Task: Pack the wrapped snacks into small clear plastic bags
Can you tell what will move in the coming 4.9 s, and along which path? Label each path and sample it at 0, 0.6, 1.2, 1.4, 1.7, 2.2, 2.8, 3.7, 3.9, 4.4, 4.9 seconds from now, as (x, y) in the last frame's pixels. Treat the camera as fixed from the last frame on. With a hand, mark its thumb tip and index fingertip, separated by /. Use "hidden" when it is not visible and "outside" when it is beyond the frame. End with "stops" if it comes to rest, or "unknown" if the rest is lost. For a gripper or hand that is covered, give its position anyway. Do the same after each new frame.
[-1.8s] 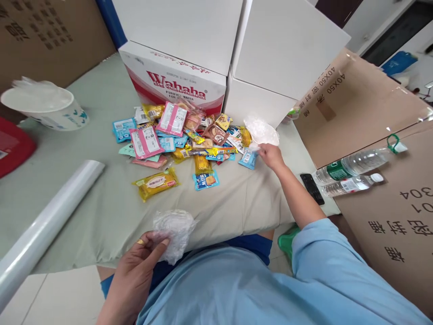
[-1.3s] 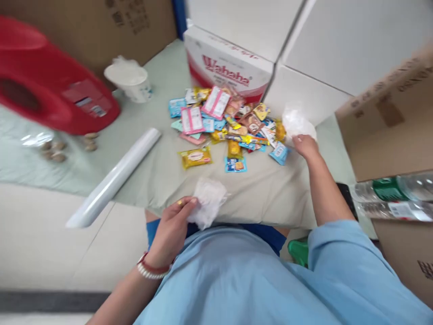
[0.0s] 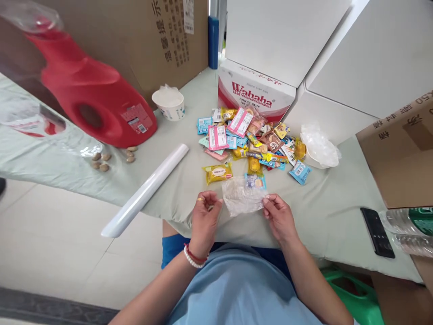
clear plastic wrap sheet: (242, 195) (249, 199) (251, 196) (251, 202) (255, 201) (256, 193) (267, 199) (258, 198) (256, 196) (249, 212) (264, 215)
left hand: (225, 196)/(219, 195) (248, 198)/(252, 206) (226, 188)/(224, 195) (223, 187)/(221, 194) (235, 190)/(233, 194) (226, 185)/(230, 192) (229, 185)/(227, 188) unknown
right hand: (264, 198)/(265, 200) (264, 206)/(259, 202) (281, 197)/(280, 201) (289, 199)/(287, 202) (280, 181)/(279, 177) (286, 182)/(286, 179) (310, 206)/(308, 211) (266, 173)/(266, 171) (248, 178)/(248, 168) (276, 252)/(265, 254) (293, 257)/(282, 255)

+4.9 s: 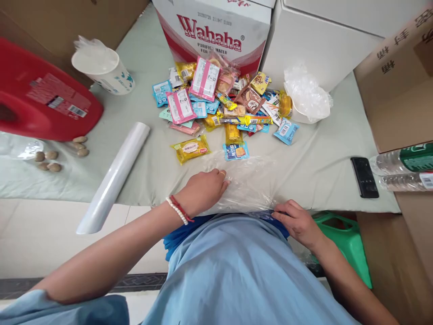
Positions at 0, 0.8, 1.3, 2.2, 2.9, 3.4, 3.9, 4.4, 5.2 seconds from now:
clear plastic wrap sheet: (247, 185) (248, 187) (255, 178) (247, 179) (249, 179) (246, 181) (246, 183) (249, 183) (246, 188)
yellow snack sticks: (249, 119) (249, 119) (249, 119) (249, 119) (249, 119) (249, 119) (248, 122) (223, 119) (240, 174)
left hand: (226, 183)/(223, 185) (213, 197)/(216, 173) (210, 173)/(210, 173) (206, 160)/(204, 164) (234, 174)/(237, 159) (231, 176)/(231, 159) (232, 177)/(231, 160) (230, 177)/(231, 159) (225, 172)/(227, 154)
right hand: (279, 217)/(268, 218) (271, 156)/(271, 153) (280, 152)/(279, 146) (242, 190)/(239, 157) (264, 186)/(259, 177) (247, 125)/(242, 121) (261, 125)/(260, 120) (230, 125)/(230, 118) (244, 182)/(239, 165)

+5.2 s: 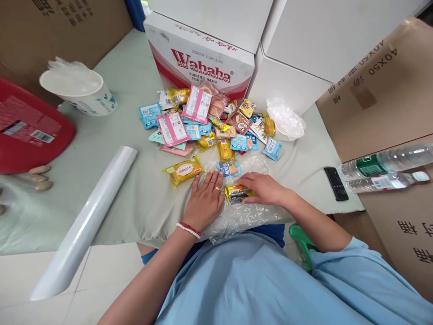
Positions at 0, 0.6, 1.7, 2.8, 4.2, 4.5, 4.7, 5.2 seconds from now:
clear plastic wrap sheet: (245, 206) (246, 202) (244, 204) (247, 194) (241, 190) (237, 194) (239, 192) (249, 184)
yellow snack sticks: (237, 192) (240, 195) (240, 194) (247, 193) (239, 190) (237, 191) (238, 191) (240, 184)
left hand: (222, 192)/(224, 173) (221, 196)/(222, 177) (218, 198)/(220, 179) (215, 201)/(212, 206) (232, 205)/(237, 208) (200, 183)/(204, 177) (227, 193)/(218, 186) (244, 196)/(247, 193)
right hand: (242, 200)/(235, 183) (241, 189)/(236, 179) (251, 196)/(244, 189) (276, 187)/(274, 191) (249, 200)/(232, 198) (246, 202)/(231, 203) (245, 210)/(236, 205) (241, 207)/(238, 207)

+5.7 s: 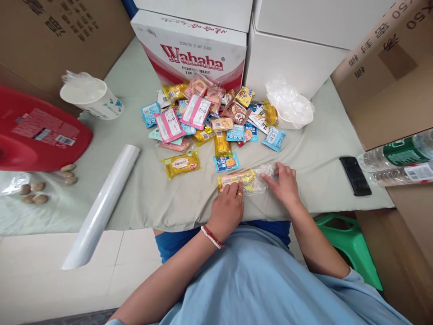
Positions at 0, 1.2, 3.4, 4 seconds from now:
clear plastic wrap sheet: (247, 181) (237, 180) (315, 98) (315, 98)
yellow snack sticks: (237, 181) (238, 179) (315, 98) (315, 98)
clear plastic wrap sheet: hidden hidden (274, 99) (249, 172)
crumpled plastic wrap wad: (290, 102) (290, 102) (286, 107) (223, 128)
left hand: (238, 198)/(242, 183) (233, 187)/(232, 186) (193, 196)/(194, 193) (202, 191)/(208, 183)
right hand: (265, 174)/(272, 168) (243, 182)/(240, 181) (279, 91)/(277, 89) (252, 158)/(254, 160)

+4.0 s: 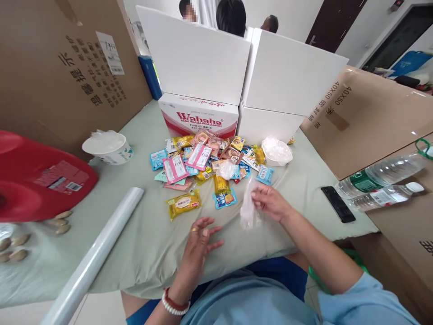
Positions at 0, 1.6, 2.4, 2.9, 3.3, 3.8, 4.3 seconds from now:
clear plastic wrap sheet: (249, 204) (190, 250) (238, 226) (225, 231) (227, 223) (223, 223) (224, 225)
crumpled plastic wrap wad: (225, 169) (273, 148) stops
left hand: (207, 226)/(210, 218) (184, 246)/(177, 248) (219, 227)/(219, 227) (217, 223)/(216, 232) (231, 236)/(213, 219) (211, 219)/(209, 228) (195, 221)/(200, 224)
right hand: (251, 192)/(252, 194) (274, 139)/(275, 141) (238, 214)/(240, 215) (238, 218)/(235, 213) (234, 230)/(234, 231) (248, 219)/(247, 213) (250, 212)/(251, 212)

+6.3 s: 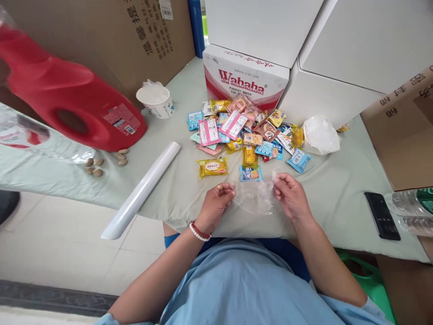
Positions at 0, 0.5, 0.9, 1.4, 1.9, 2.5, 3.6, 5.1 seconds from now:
clear plastic wrap sheet: (254, 194) (265, 206) (266, 211) (269, 209) (265, 212) (265, 209) (267, 218) (261, 212)
yellow cake packet: (249, 156) (249, 156) (249, 156) (249, 156) (249, 156) (274, 153) (256, 206) (256, 206)
blue biscuit packet: (250, 173) (250, 173) (250, 173) (250, 173) (250, 173) (250, 173) (250, 173) (250, 188)
left hand: (238, 192)/(233, 188) (231, 201)/(224, 200) (241, 209)/(253, 208) (246, 202)/(248, 187) (245, 209)/(244, 188) (247, 211)/(244, 187) (240, 208)/(244, 191) (239, 201)/(244, 185)
right hand: (274, 179)/(276, 180) (308, 200)/(310, 205) (295, 188)/(295, 190) (301, 191)/(300, 185) (262, 155)/(264, 160) (275, 161)/(274, 149) (254, 175)/(249, 163) (249, 198)/(252, 181)

